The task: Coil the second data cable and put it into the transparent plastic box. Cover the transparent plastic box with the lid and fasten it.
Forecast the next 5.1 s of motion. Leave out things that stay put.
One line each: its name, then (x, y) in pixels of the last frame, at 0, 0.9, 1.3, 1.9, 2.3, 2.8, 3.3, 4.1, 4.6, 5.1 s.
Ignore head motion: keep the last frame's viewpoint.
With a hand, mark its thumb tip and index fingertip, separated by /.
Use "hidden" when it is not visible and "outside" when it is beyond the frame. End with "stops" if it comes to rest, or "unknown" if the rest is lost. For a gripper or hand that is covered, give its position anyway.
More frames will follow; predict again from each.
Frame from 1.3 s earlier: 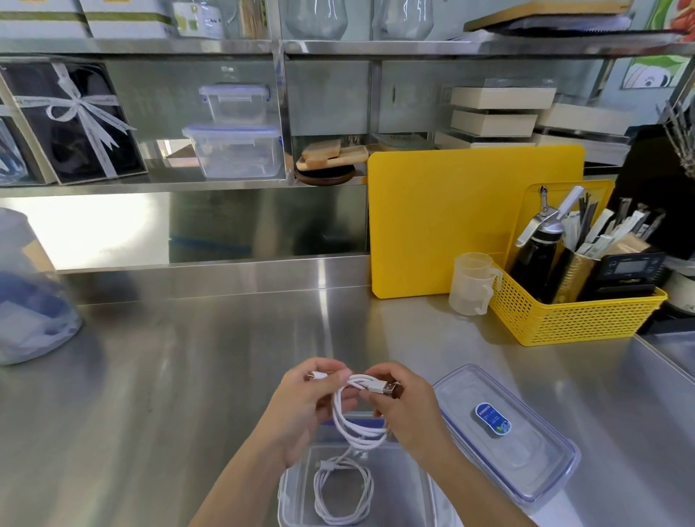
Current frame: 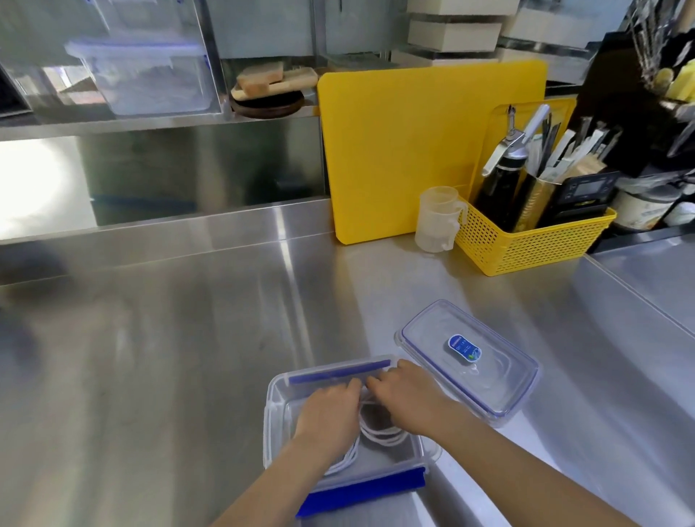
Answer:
transparent lid with blue label: (468, 359) (469, 355) (465, 320) (335, 348) (348, 407) (347, 411) stops
left hand: (354, 393)/(359, 385) (434, 332)/(408, 303) (416, 303)/(409, 309) (264, 354)/(266, 358) (277, 417)/(278, 417) (286, 418)/(281, 425) (297, 380)/(302, 374) (353, 521)/(380, 449) (374, 480)/(389, 443) (393, 476)/(395, 439)
right hand: (386, 392)/(371, 373) (505, 366)/(543, 350) (502, 336)/(520, 311) (383, 336)/(385, 303) (391, 391)/(400, 346) (398, 385)/(414, 362) (382, 358)/(376, 362) (383, 354)/(378, 346) (353, 358)/(363, 348) (328, 363)/(342, 346)

